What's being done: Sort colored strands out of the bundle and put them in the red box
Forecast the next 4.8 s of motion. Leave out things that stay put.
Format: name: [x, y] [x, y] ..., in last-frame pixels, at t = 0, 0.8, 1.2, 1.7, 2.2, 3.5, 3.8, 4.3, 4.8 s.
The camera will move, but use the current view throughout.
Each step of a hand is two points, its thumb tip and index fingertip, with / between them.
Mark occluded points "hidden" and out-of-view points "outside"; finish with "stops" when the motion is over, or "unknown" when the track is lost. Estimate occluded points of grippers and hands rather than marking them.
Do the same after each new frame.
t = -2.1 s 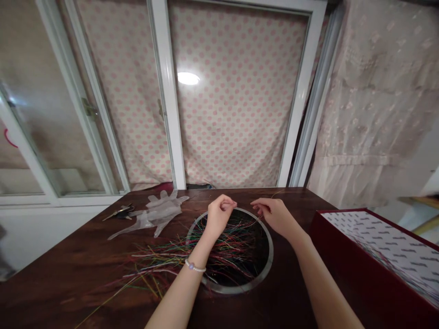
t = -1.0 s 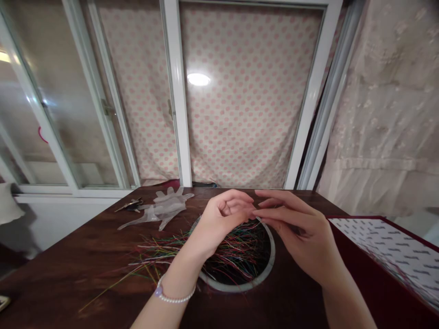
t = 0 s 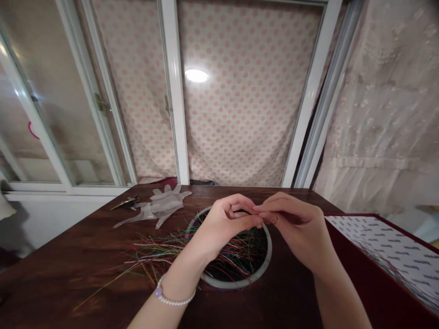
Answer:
thin green strand: [259, 214] [262, 216] [249, 208] [249, 206] [251, 208] [246, 199] [244, 204] [243, 203] [234, 203]
left hand: [264, 221]/[258, 211] [264, 219]/[269, 221] [251, 202]/[253, 203] [248, 200]/[250, 199] [247, 199]/[250, 194] [224, 184]/[222, 184] [245, 197]/[241, 199] [242, 197]/[239, 198] [232, 189]/[232, 187]
right hand: [263, 212]/[255, 213] [266, 203]/[261, 198] [247, 218]/[248, 219] [253, 211]/[254, 214] [258, 207]/[259, 209] [297, 218]/[298, 214] [250, 219]/[251, 215] [241, 211]/[241, 217] [234, 216]/[234, 234]

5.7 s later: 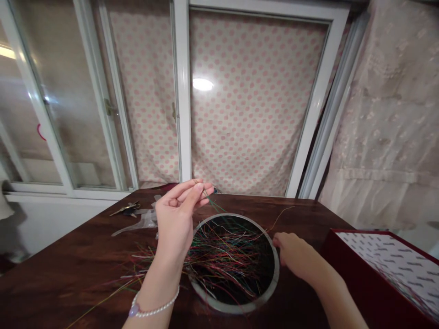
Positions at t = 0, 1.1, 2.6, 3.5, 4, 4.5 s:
thin green strand: [214, 205] [269, 233] [267, 231] stops
left hand: [203, 185]/[201, 180] [270, 238]/[275, 238] [267, 232]/[272, 238] [260, 228]/[272, 229] [259, 230]/[268, 231] [259, 232]/[266, 234]
right hand: [286, 245]/[277, 252] [284, 232]/[271, 227] [283, 235]/[272, 232] [280, 233]/[271, 234] stops

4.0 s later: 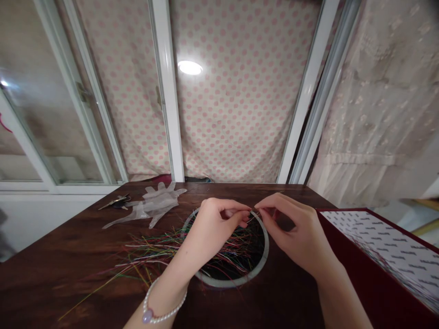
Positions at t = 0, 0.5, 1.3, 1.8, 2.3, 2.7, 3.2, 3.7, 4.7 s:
thin green strand: [252, 210] [253, 213] [259, 215] [260, 214] [260, 212] [260, 214] [258, 212] [257, 214] [259, 223]
left hand: [248, 213]/[256, 213] [247, 215]/[254, 216] [250, 216]/[262, 219] [247, 213]/[258, 215] [251, 216]/[262, 217] [253, 216]/[264, 218] [254, 215]/[261, 220] [256, 214]/[262, 223] [259, 225]/[262, 234]
right hand: [266, 213]/[257, 214] [265, 214]/[258, 214] [266, 214]/[264, 219] [271, 212]/[268, 216] [267, 214]/[263, 213] [266, 212]/[264, 212] [263, 211]/[265, 214] [263, 212]/[264, 215] [268, 222]/[263, 227]

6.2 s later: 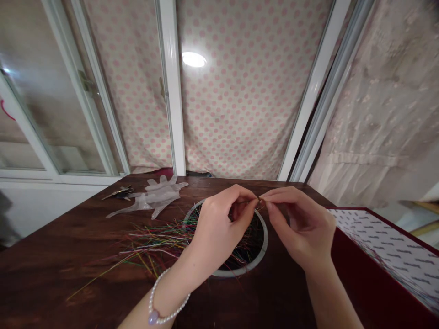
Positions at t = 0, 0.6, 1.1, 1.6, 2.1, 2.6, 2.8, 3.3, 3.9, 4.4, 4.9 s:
thin green strand: [260, 199] [263, 201] [261, 202] [260, 200] [262, 205] [259, 209] [259, 213] [258, 213] [266, 205] [241, 192] [235, 191]
left hand: [254, 203]/[257, 207] [257, 203]/[261, 206] [256, 203]/[261, 207] [250, 200]/[257, 207] [251, 202]/[258, 209] [255, 206]/[260, 215] [250, 212]/[261, 225] [251, 214]/[257, 234] [263, 204]/[263, 227] [240, 184]/[244, 189] [238, 182]/[242, 187]
right hand: [267, 210]/[266, 204] [272, 198]/[272, 200] [271, 198]/[272, 199] [272, 199]/[272, 197] [267, 205]/[270, 200] [271, 205]/[295, 214] [276, 213]/[279, 220] [280, 209]/[279, 214] [283, 198]/[303, 207] [246, 201]/[246, 210] [241, 203]/[236, 203]

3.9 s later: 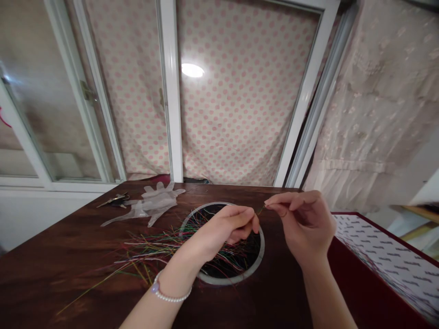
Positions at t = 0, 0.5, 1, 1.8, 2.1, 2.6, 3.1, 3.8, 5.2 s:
thin green strand: [260, 211] [237, 198] [232, 198] [240, 197] [240, 196] [241, 196] [233, 201] [220, 201] hidden
left hand: [257, 210]/[258, 232] [237, 191]/[240, 195] [234, 190]/[238, 194] [244, 196]/[252, 202] [246, 198]/[252, 204] [248, 200]/[252, 206] [237, 191]/[240, 194] [214, 186]/[216, 181] [208, 206]/[208, 206]
right hand: [276, 204]/[293, 212] [242, 207]/[242, 216] [237, 209]/[233, 209] [243, 204]/[238, 209] [245, 204]/[241, 213] [242, 204]/[239, 209] [235, 211]/[239, 222] [228, 214]/[226, 230] outside

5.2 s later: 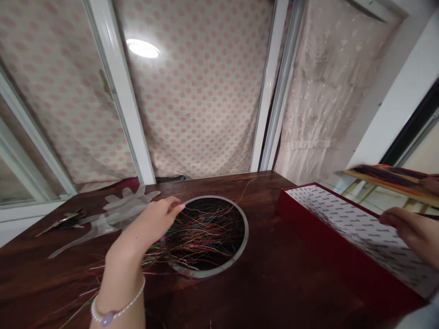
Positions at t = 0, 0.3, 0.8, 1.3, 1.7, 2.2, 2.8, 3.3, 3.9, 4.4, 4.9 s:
thin olive-green strand: hidden hidden hidden hidden hidden [203, 231] [209, 215] [216, 200] [224, 193] [230, 182] [226, 180]
left hand: [188, 206]/[187, 206] [195, 209]/[197, 208] [193, 216]/[201, 211] [198, 220]/[196, 218] [199, 225]/[198, 223] [200, 228]/[199, 226] [200, 217]/[203, 216] [208, 202]/[209, 196] [210, 196]/[210, 191] [200, 185]/[196, 182] [204, 184]/[199, 181]
right hand: [386, 225]/[377, 222] [342, 222]/[337, 222] [246, 237]/[241, 237] [222, 223]/[212, 220] [208, 228]/[207, 227] [208, 230]/[210, 228] [221, 214]/[217, 217] [228, 201]/[222, 204] [242, 190]/[240, 188] [264, 177]/[261, 170] [244, 189]/[245, 175]

